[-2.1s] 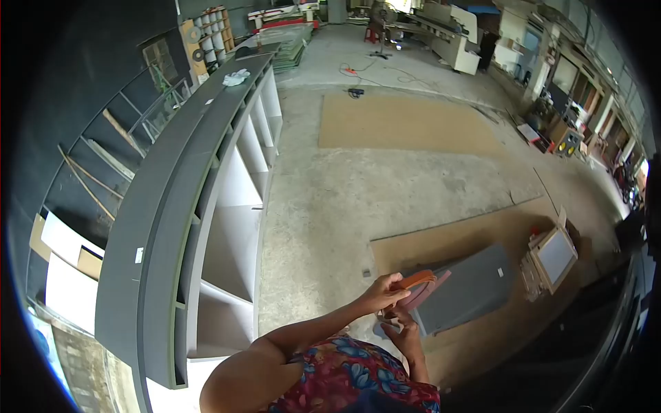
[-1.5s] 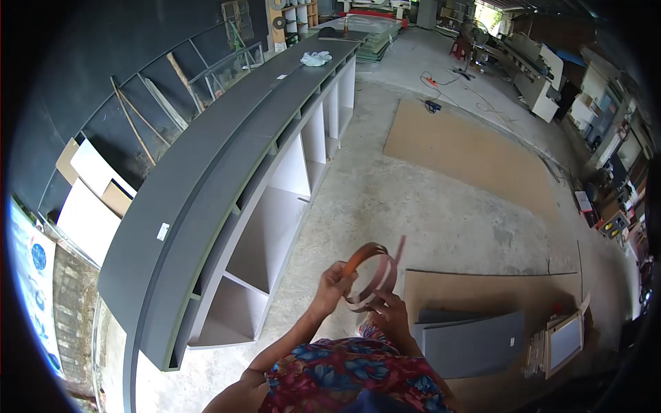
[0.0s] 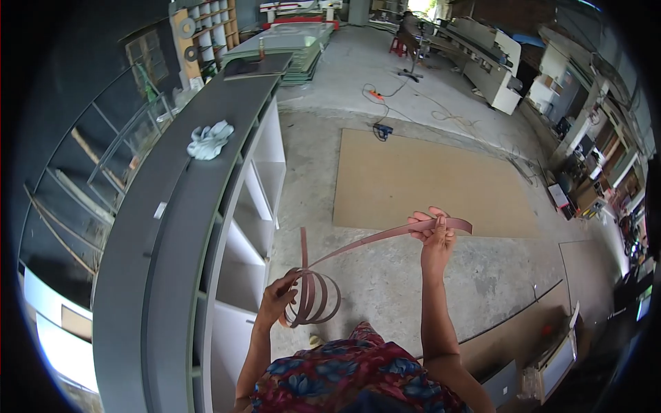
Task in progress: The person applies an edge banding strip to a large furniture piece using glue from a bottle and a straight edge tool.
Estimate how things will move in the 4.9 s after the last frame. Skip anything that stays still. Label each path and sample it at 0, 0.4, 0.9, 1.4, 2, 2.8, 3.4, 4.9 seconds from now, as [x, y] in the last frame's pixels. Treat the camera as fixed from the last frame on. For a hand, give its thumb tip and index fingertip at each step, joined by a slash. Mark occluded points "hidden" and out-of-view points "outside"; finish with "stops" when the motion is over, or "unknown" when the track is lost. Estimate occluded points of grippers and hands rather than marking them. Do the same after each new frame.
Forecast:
reddish-brown edge banding strip: [318, 279] [326, 205] [313, 155] [279, 93] [265, 94] [266, 88] [264, 92] [259, 92]
left hand: [295, 293]/[297, 276] [305, 220]/[308, 211] [296, 172]/[297, 166] [268, 97]/[267, 98] [263, 95]/[265, 99] [259, 81]/[263, 88] [261, 81]/[262, 84] [250, 91]/[249, 93]
right hand: [447, 217]/[431, 209] [445, 148]/[435, 145] [384, 98]/[376, 101] [311, 45]/[304, 48] [259, 66]/[256, 70] [261, 75]/[256, 75] [246, 76]/[247, 80] [264, 75]/[262, 70]

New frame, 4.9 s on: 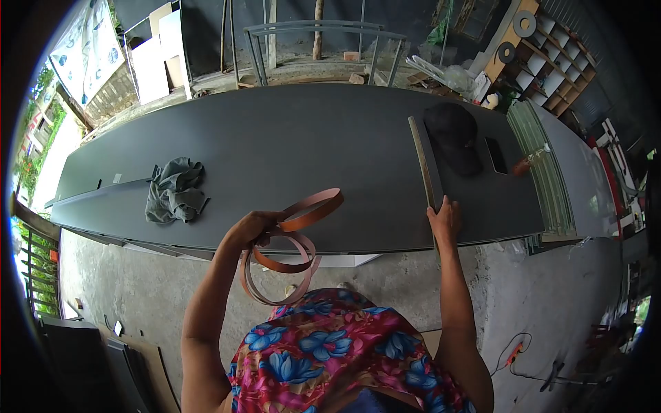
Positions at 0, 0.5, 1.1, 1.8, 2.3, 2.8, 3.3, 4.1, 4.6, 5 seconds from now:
reddish-brown edge banding strip: [289, 240] [283, 250] [283, 244] [291, 248] [299, 246] [307, 249] [306, 245] [312, 255] [318, 265] [337, 279]
long grey straight edge board: [430, 178] [412, 195] [372, 241] [369, 158] [370, 140] [365, 132] [374, 122] stops
left hand: [275, 220]/[286, 216] [271, 217]/[282, 214] [274, 210]/[282, 216] [278, 218]/[287, 215] [282, 231]/[293, 223] [292, 235]/[302, 224] [288, 238]/[297, 225] [296, 243]/[294, 221] [292, 237]/[306, 233] [306, 245]/[320, 239]
right hand: [431, 210]/[448, 198] [441, 246]/[450, 225] [415, 282]/[418, 255] [403, 188]/[406, 167] [399, 159]/[400, 139] [397, 145]/[391, 130] [397, 137]/[395, 125] [386, 145]/[391, 123] [367, 263]/[352, 246] [380, 309]/[378, 292]

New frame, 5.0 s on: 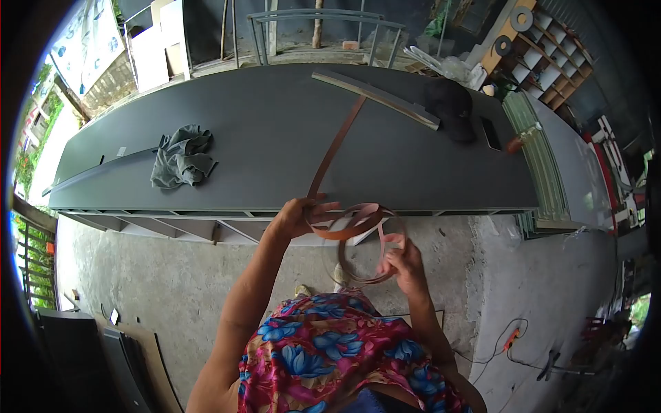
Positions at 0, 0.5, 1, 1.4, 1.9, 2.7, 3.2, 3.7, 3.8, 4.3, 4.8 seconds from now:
reddish-brown edge banding strip: [346, 229] [378, 238] [391, 212] [399, 199] [370, 212] [364, 230] [363, 239] [347, 230] [344, 232] [349, 225] [350, 267]
left hand: [315, 198]/[327, 196] [326, 197]/[327, 198] [320, 193]/[331, 193] [327, 194]/[338, 198] [309, 194]/[316, 192] [335, 208]/[353, 214] [348, 215]/[357, 217] [333, 222]/[347, 221] [330, 221]/[344, 221] [313, 219]/[328, 220] [320, 245]/[331, 235]
right hand: [389, 255]/[386, 240] [380, 321]/[383, 306] [393, 318]/[389, 302] [382, 311]/[378, 294] [367, 309]/[348, 295] [344, 310]/[333, 295] [342, 306]/[344, 290] [384, 239]/[403, 216] [373, 225]/[385, 199] [395, 261]/[396, 263] [394, 303]/[396, 299]

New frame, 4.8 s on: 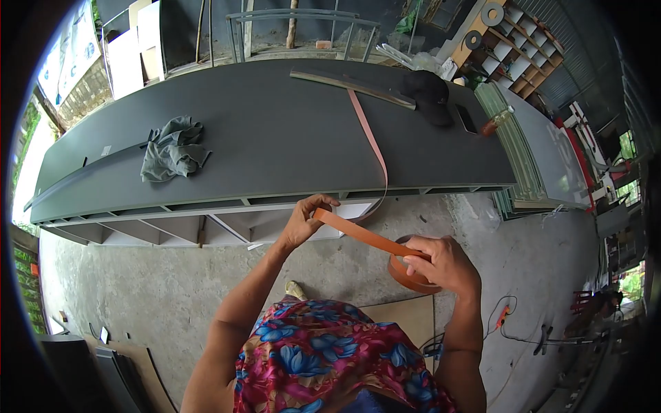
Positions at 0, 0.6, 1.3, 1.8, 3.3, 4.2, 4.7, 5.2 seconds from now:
reddish-brown edge banding strip: [362, 233] [385, 311] [392, 309] [381, 320] [335, 364] [307, 370] [292, 346] [243, 316]
left hand: [327, 219]/[336, 209] [357, 215]/[375, 230] [351, 224]/[355, 222] [311, 273]/[314, 264] [312, 337]/[322, 344] [283, 330]/[288, 331] [269, 321]/[276, 320] [251, 324]/[242, 318]
right hand: [410, 258]/[411, 256] [440, 325]/[441, 320] [469, 334]/[463, 323] [434, 333]/[430, 321] [352, 378]/[358, 357] [360, 379]/[355, 365] [355, 375]/[344, 356] [364, 349]/[353, 330]

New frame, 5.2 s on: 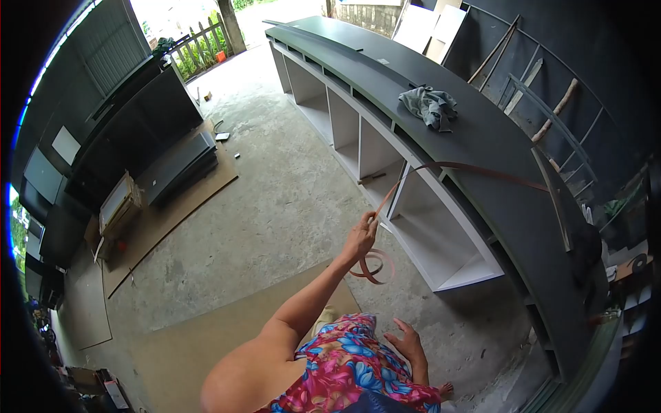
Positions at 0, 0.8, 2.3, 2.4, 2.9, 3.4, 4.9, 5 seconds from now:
reddish-brown edge banding strip: [378, 212] [383, 200] [410, 165] [408, 168] [407, 184] [407, 215] [447, 256] [441, 265]
long grey straight edge board: [554, 198] [554, 198] [554, 198] [554, 198] [554, 198] [553, 190] [543, 177] [543, 177]
left hand: [376, 221]/[373, 213] [375, 218]/[374, 211] [391, 217]/[389, 214] [390, 220]/[389, 217] [388, 230]/[390, 231] [392, 253]/[393, 257] [415, 299]/[411, 313] [424, 297]/[417, 312]
right hand: [385, 336]/[397, 319] [474, 271]/[478, 260] [597, 315]/[595, 339] [598, 314]/[597, 338] [604, 293]/[610, 305] [559, 221]/[564, 212] [505, 242]/[507, 219] [483, 267]/[482, 243]

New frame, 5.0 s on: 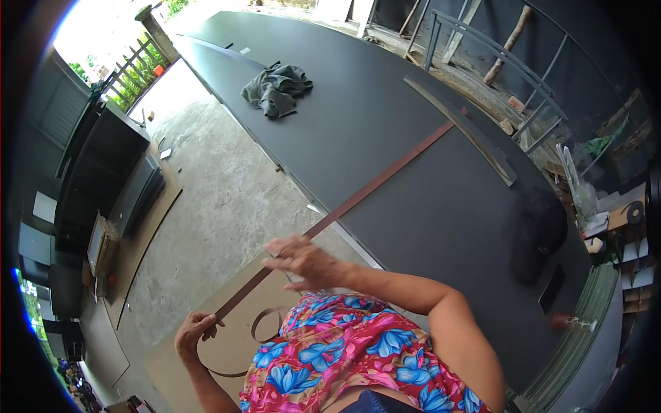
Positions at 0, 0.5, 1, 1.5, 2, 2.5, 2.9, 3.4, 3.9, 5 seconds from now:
reddish-brown edge banding strip: [253, 281] [222, 308] [218, 280] [240, 229] [207, 266] [212, 287] [209, 279] [200, 234] [213, 225] [219, 193]
left hand: [215, 317]/[221, 327] [198, 326]/[195, 320] [227, 364]/[226, 347] [291, 310]/[291, 299] [173, 311]/[158, 304] [131, 283]/[135, 288] [147, 295]/[155, 289] [134, 302]/[143, 277] [156, 287]/[159, 283] [175, 203]/[185, 197]
right hand: [289, 286]/[268, 264] [240, 296]/[236, 291] [231, 284]/[225, 275] [232, 270]/[231, 262] [244, 286]/[246, 281] [258, 303]/[258, 296] [240, 294]/[240, 282] [238, 244]/[240, 236] [225, 232]/[230, 217] [257, 176]/[265, 158]

